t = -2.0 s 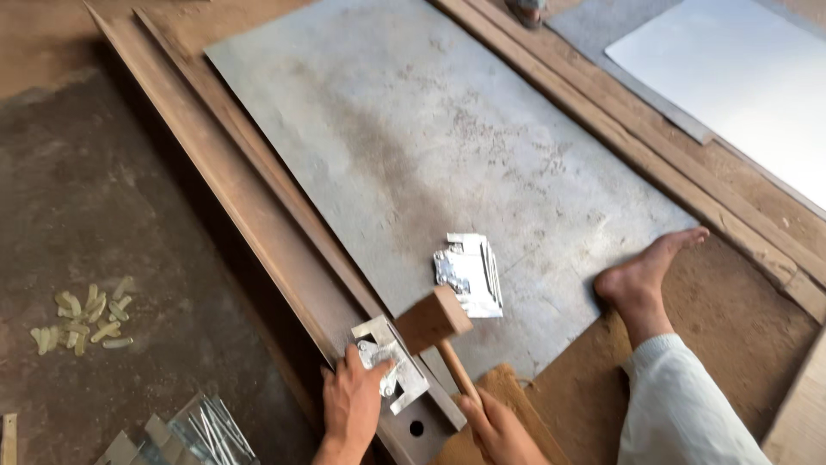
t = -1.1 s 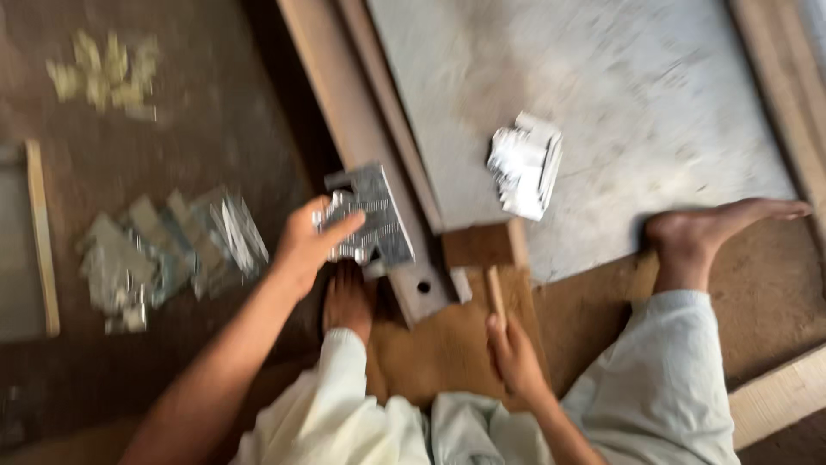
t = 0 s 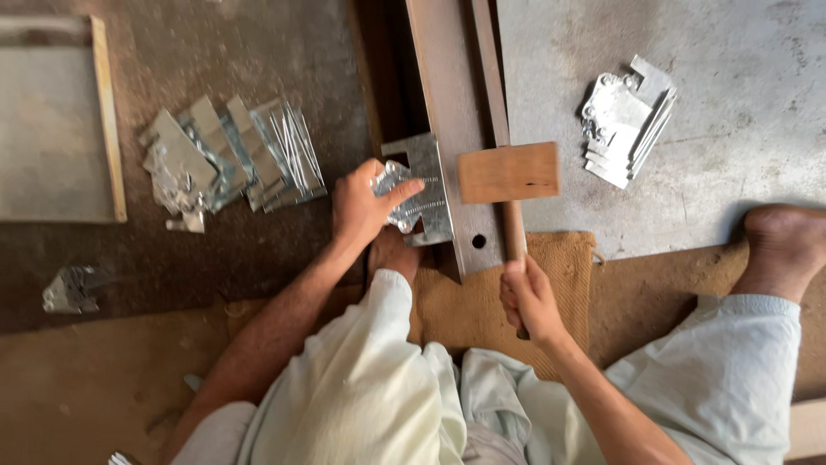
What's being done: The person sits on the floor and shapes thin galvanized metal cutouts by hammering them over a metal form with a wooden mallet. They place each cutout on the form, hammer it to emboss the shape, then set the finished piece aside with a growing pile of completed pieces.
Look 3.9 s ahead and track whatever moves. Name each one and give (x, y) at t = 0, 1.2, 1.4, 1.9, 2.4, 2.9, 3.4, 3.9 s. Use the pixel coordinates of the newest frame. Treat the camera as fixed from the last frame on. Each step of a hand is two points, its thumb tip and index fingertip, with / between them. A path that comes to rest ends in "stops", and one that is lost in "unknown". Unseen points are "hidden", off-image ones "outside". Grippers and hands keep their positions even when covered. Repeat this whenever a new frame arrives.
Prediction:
wooden mallet: (508, 181) (529, 187) (483, 211) (660, 230) (701, 229) (701, 237) (741, 236) (725, 216)
galvanized metal cutout: (416, 191) (407, 220) (365, 192) hidden hidden hidden hidden hidden
galvanized metal cutout: hidden hidden hidden hidden hidden hidden (610, 95) (590, 144)
left hand: (420, 187)/(386, 187) (403, 208)/(388, 213) (388, 204)/(384, 192) (407, 211)/(389, 174) (504, 114)/(540, 68) (590, 161)/(617, 118) (565, 144)/(625, 63) (566, 165)/(607, 122)
right hand: (505, 263)/(504, 278) (502, 267)/(493, 270) (483, 292)/(483, 277) (606, 302)/(599, 314) (635, 325)/(650, 316) (631, 341)/(648, 316) (653, 336)/(674, 310) (649, 311)/(659, 293)

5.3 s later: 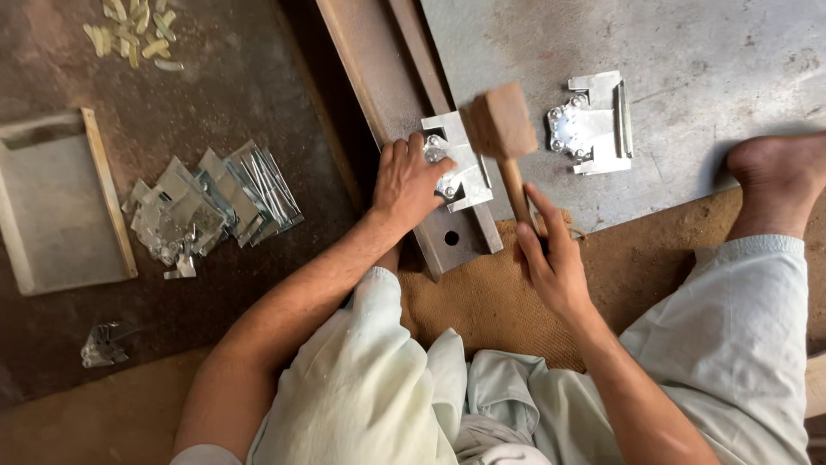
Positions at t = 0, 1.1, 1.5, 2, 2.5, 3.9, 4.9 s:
wooden mallet: (501, 132) (515, 107) (507, 135) (507, 171) (491, 141) (510, 169) (538, 116)
galvanized metal cutout: (456, 161) (438, 163) (441, 164) (441, 163) (442, 166) stops
left hand: (435, 199)/(444, 165) (424, 182)/(430, 176) (419, 183)/(440, 174) (437, 179)/(441, 173) (436, 175)/(438, 172) (433, 178)/(443, 174) (437, 182)/(439, 175)
right hand: (521, 231)/(531, 189) (525, 215)/(533, 174) (528, 238)/(533, 202) (531, 264)/(537, 228) (521, 234)/(528, 199) (531, 265)/(540, 229) (526, 217)/(540, 179)

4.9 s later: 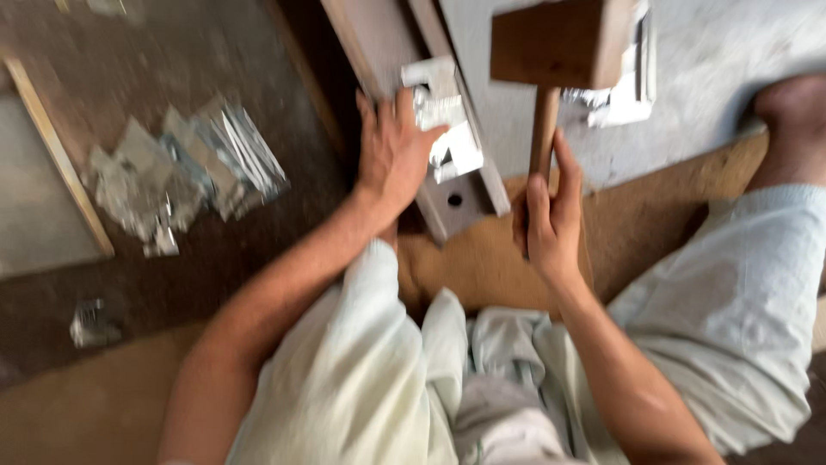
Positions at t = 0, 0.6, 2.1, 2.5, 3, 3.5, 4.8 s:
wooden mallet: (556, 54) (570, 119) (500, 89) (464, 142) (489, 210) (489, 210) (479, 207)
galvanized metal cutout: (443, 119) (443, 119) (370, 134) (330, 113) hidden hidden hidden
galvanized metal cutout: (623, 93) (623, 93) (623, 93) (623, 93) (623, 93) (587, 71) (450, 112)
left hand: (434, 135)/(436, 125) (428, 133)/(443, 120) (366, 129)/(337, 140) (329, 124)/(336, 111) (155, 207)/(147, 193) (400, 122)/(401, 87) (419, 150)/(437, 82)
right hand: (536, 174)/(553, 129) (544, 223)/(557, 185) (487, 206)/(501, 161) (496, 241)/(505, 198) (612, 104)/(632, 91) (592, 82)/(604, 76) (511, 286)/(525, 254)

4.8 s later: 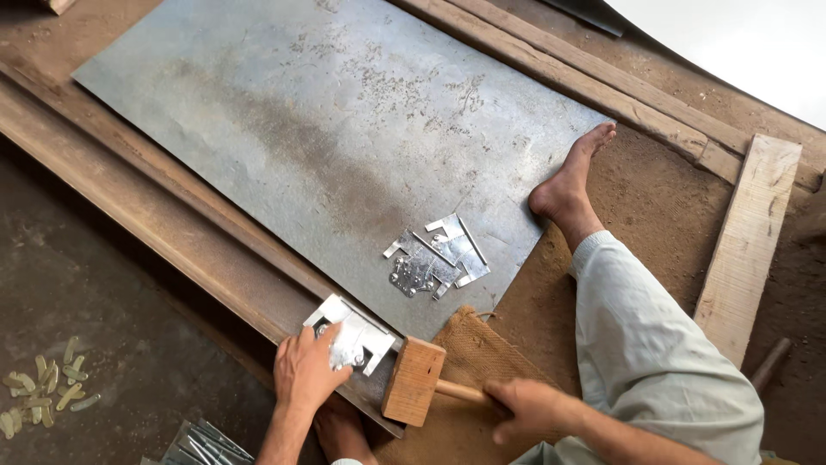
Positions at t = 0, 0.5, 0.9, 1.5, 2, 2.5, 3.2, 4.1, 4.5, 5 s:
wooden mallet: (419, 384) (430, 343) (413, 327) (405, 310) (364, 296) (366, 284) (398, 293) (379, 272) (366, 286) (394, 309)
left hand: (351, 370)/(338, 319) (346, 369)/(348, 325) (351, 375)/(346, 333) (360, 377)/(352, 336) (363, 370)/(354, 331) (361, 360)/(353, 322) (368, 371)/(360, 338) (372, 367)/(361, 336) (374, 368)/(363, 334) (365, 355)/(360, 326)
right hand: (495, 436)/(487, 398) (491, 409)/(509, 405) (461, 391)/(481, 397) (459, 372)/(468, 386) (429, 337)/(443, 355) (427, 326)/(440, 349) (461, 347)/(471, 372) (435, 322)/(448, 352) (440, 333)/(452, 358) (466, 348)/(476, 377)

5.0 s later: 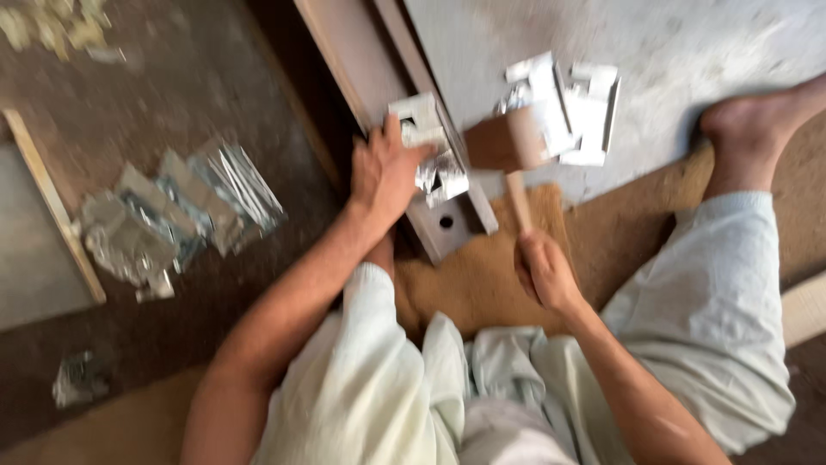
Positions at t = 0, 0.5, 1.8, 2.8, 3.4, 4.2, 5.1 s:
wooden mallet: (506, 147) (528, 87) (492, 87) (438, 120) (602, 10) (506, 66) (531, 160)
galvanized metal cutout: (430, 149) (429, 150) (429, 148) (361, 162) hidden hidden hidden
galvanized metal cutout: (542, 101) (542, 101) (542, 101) (542, 101) (534, 114) (428, 148) (427, 146)
left hand: (421, 171)/(433, 139) (421, 173)/(432, 144) (418, 157)/(426, 152) (352, 158)/(344, 162) (365, 194)/(365, 180) (406, 172)/(424, 145) (409, 179)/(424, 145)
right hand: (540, 227)/(528, 257) (529, 186)/(517, 220) (518, 192)/(510, 219) (464, 211)/(482, 230) (575, 121)/(587, 121) (496, 185)/(509, 187) (540, 232)/(538, 256)

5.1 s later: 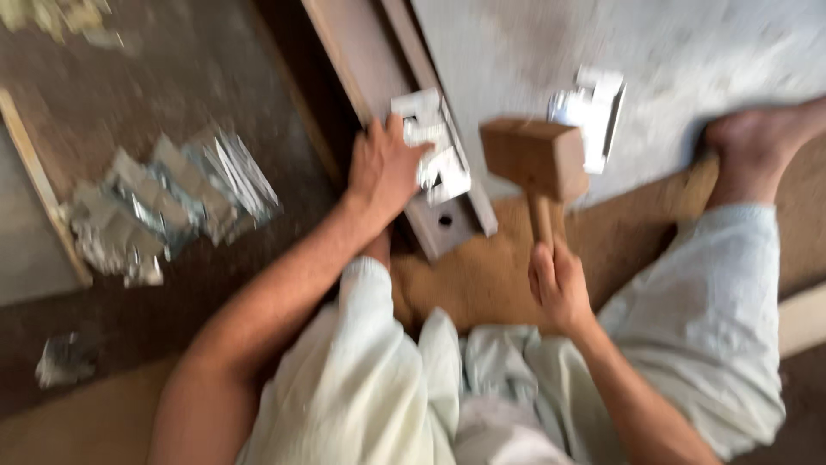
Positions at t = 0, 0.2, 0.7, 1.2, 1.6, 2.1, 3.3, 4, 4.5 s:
wooden mallet: (536, 165) (524, 137) (499, 89) (492, 122) (531, 128) (524, 102) (561, 136) (483, 106) (540, 137)
left hand: (412, 178)/(429, 145) (408, 161)/(431, 145) (405, 169)/(429, 146) (406, 158)/(431, 141) (415, 166)/(432, 147) (405, 162)/(434, 148) (412, 161)/(429, 147) (411, 162)/(434, 144) (424, 161)/(434, 151)
right hand: (541, 237)/(538, 261) (534, 233)/(528, 254) (516, 196)/(511, 221) (520, 215)/(520, 242) (542, 227)/(533, 250) (535, 210)/(523, 238) (564, 233)/(542, 260) (510, 203)/(510, 229) (531, 224)/(528, 245)

